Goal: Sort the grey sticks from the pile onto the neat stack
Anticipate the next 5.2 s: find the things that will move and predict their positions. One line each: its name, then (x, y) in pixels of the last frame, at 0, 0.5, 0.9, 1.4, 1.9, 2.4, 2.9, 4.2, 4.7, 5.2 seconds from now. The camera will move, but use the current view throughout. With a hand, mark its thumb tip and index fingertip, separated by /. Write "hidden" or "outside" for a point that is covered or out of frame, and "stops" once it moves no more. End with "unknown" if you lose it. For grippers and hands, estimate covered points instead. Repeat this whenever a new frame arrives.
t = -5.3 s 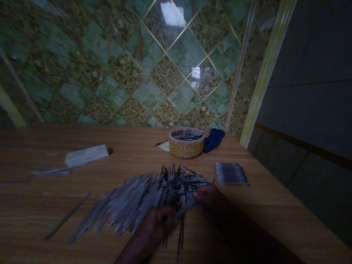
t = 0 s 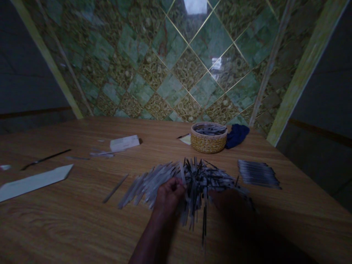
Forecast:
translucent grey flat stick: (183, 176) (184, 176) (186, 178) (186, 178) (194, 184) (207, 199) (211, 199) (216, 203) stops
left hand: (186, 186)/(183, 188) (190, 187)/(186, 188) (191, 188)/(188, 189) (193, 185)/(192, 187) (200, 191)/(197, 191) (212, 210)/(210, 209) (218, 211)/(215, 214) unknown
right hand: (212, 200)/(212, 194) (212, 202)/(210, 194) (211, 202)/(208, 193) (204, 205)/(202, 206) (202, 207)/(202, 209) (214, 217)/(214, 222) (217, 219)/(219, 224) (224, 220)/(219, 212) (216, 208)/(221, 211) (216, 206)/(220, 210)

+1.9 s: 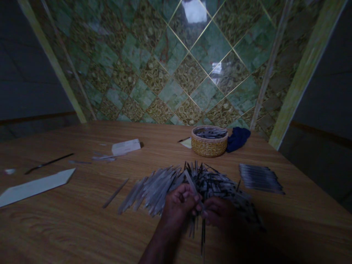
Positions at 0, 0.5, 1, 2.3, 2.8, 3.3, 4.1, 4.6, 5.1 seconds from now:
translucent grey flat stick: (194, 189) (208, 205) (212, 205) (217, 209) (218, 208) (217, 208) (219, 213) (220, 208) (206, 187)
left hand: (200, 196)/(198, 197) (213, 217)/(211, 215) (219, 218)/(216, 221) unknown
right hand: (203, 213)/(203, 215) (215, 223)/(215, 229) (218, 226)/(220, 231) (225, 227)/(220, 219) (218, 214)/(222, 217) (217, 212)/(222, 217) (217, 198)/(222, 202) (221, 188)/(224, 195) (226, 205)/(226, 208)

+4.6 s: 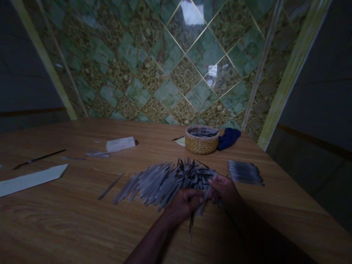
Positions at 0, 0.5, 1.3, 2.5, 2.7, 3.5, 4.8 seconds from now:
translucent grey flat stick: (206, 196) (195, 178) (198, 181) (203, 186) (204, 186) (206, 184) (195, 175)
thin dark stick: hidden hidden hidden (225, 162) (219, 166) hidden hidden
left hand: (205, 199)/(203, 207) (194, 189)/(193, 192) (192, 194)/(192, 197) (198, 201)/(198, 201) (198, 201)/(198, 202) (204, 201)/(205, 200) (194, 189)/(192, 188)
right hand: (208, 179)/(211, 186) (213, 195)/(213, 198) (214, 179)/(211, 180) (218, 174)/(213, 175) (217, 175)/(213, 176) (217, 183)/(208, 174) (215, 195)/(214, 196)

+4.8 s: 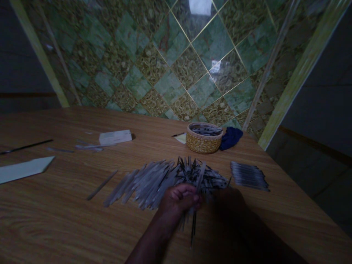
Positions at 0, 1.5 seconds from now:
translucent grey flat stick: (201, 180) (212, 192)
left hand: (200, 196)/(197, 194) (204, 211)/(203, 213)
right hand: (218, 199)/(216, 200) (225, 178)/(224, 177)

